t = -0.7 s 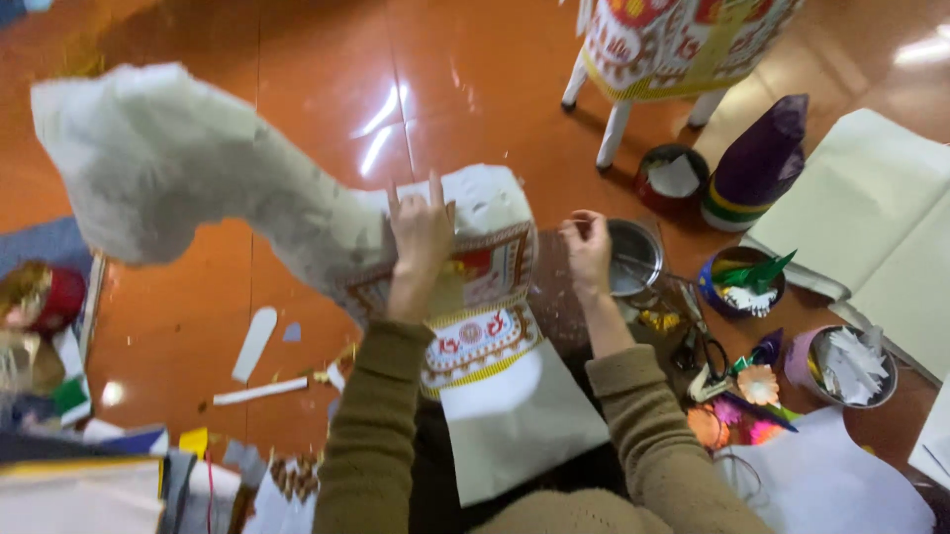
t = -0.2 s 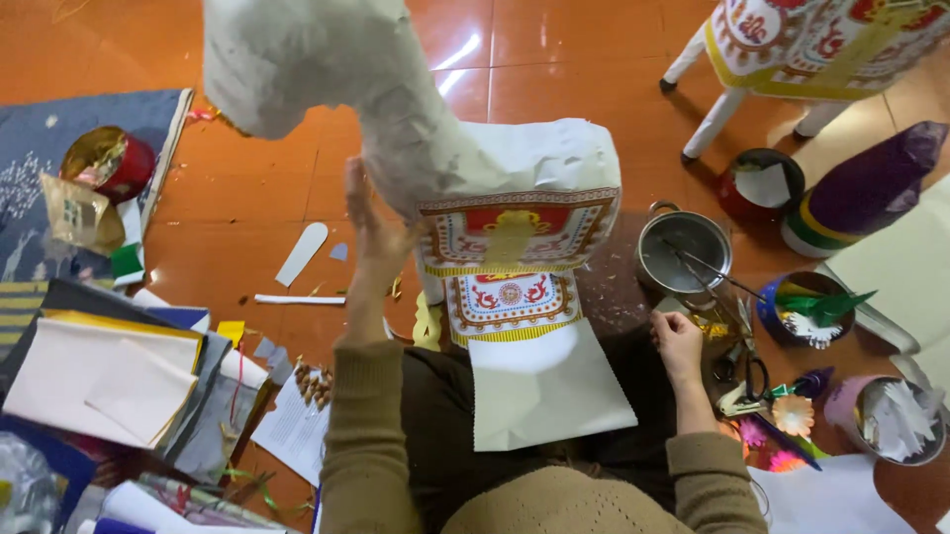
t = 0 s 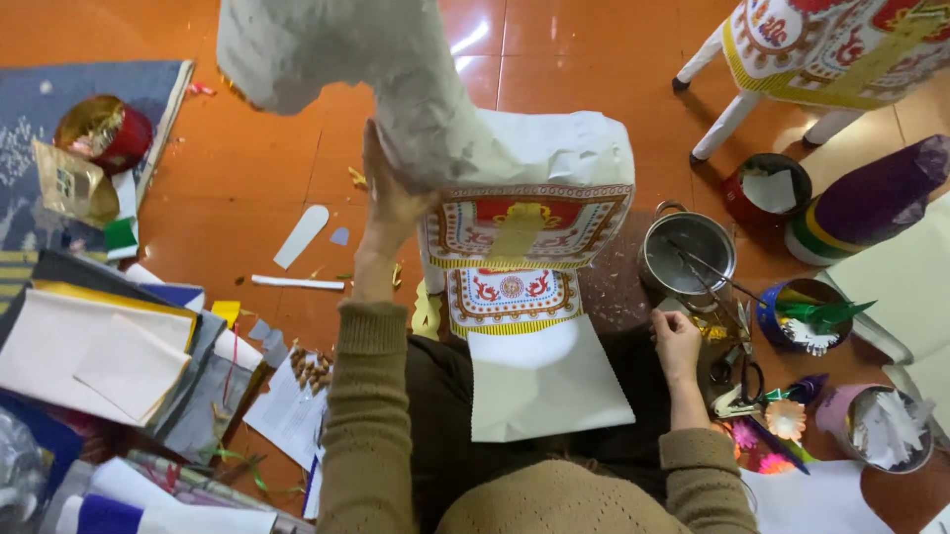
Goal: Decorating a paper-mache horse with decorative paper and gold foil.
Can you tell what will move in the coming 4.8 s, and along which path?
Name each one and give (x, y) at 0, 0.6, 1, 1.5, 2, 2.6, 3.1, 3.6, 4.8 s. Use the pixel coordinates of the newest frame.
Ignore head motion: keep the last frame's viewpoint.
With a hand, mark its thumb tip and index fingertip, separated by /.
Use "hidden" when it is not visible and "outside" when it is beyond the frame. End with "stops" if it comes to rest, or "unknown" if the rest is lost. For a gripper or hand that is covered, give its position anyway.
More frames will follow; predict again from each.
white paper-mache horse with patterned saddle: (482, 181) (514, 204) stops
thin white paper strips: hidden hidden hidden (378, 455) (378, 455) (324, 400) (377, 325) (352, 148) (374, 141)
left hand: (452, 190)/(366, 125) (339, 243)/(322, 224) (330, 340)/(335, 337) (348, 448)/(348, 454) (365, 424)/(370, 425) (334, 396)/(325, 399) (389, 314)/(374, 306) (309, 100)/(192, 8) (311, 45)/outside
right hand: (655, 310)/(654, 317) (663, 316)/(665, 313) (659, 314)/(659, 318) (651, 312)/(649, 312) (646, 316)/(643, 315) (600, 308)/(597, 302) (380, 300)/(377, 290) (339, 65)/(351, 55) (300, 32)/outside

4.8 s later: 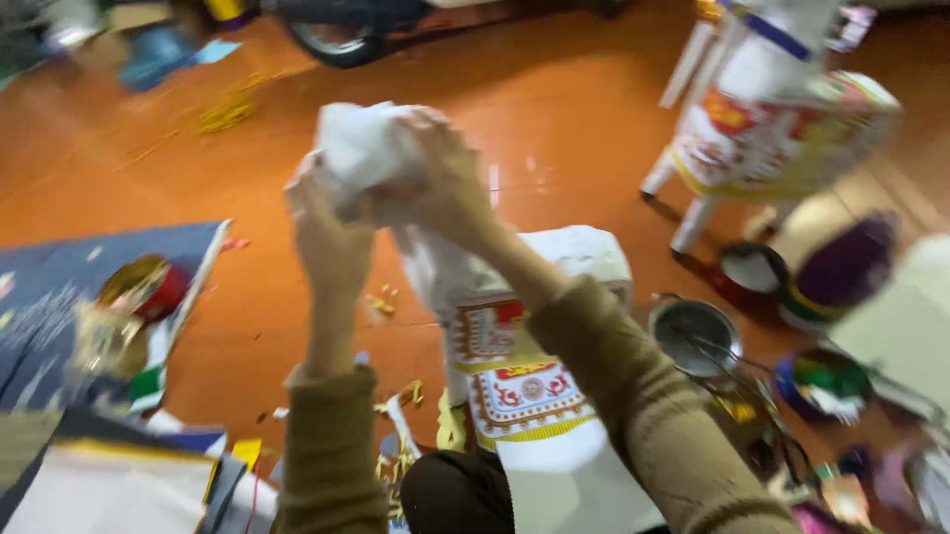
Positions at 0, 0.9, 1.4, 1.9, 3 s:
thin white paper strips: (413, 260) (386, 272) stops
right hand: (371, 186)/(398, 113) (693, 394)/(692, 392) (826, 492)/(825, 489) (835, 478)/(830, 484) (726, 381)/(714, 372)

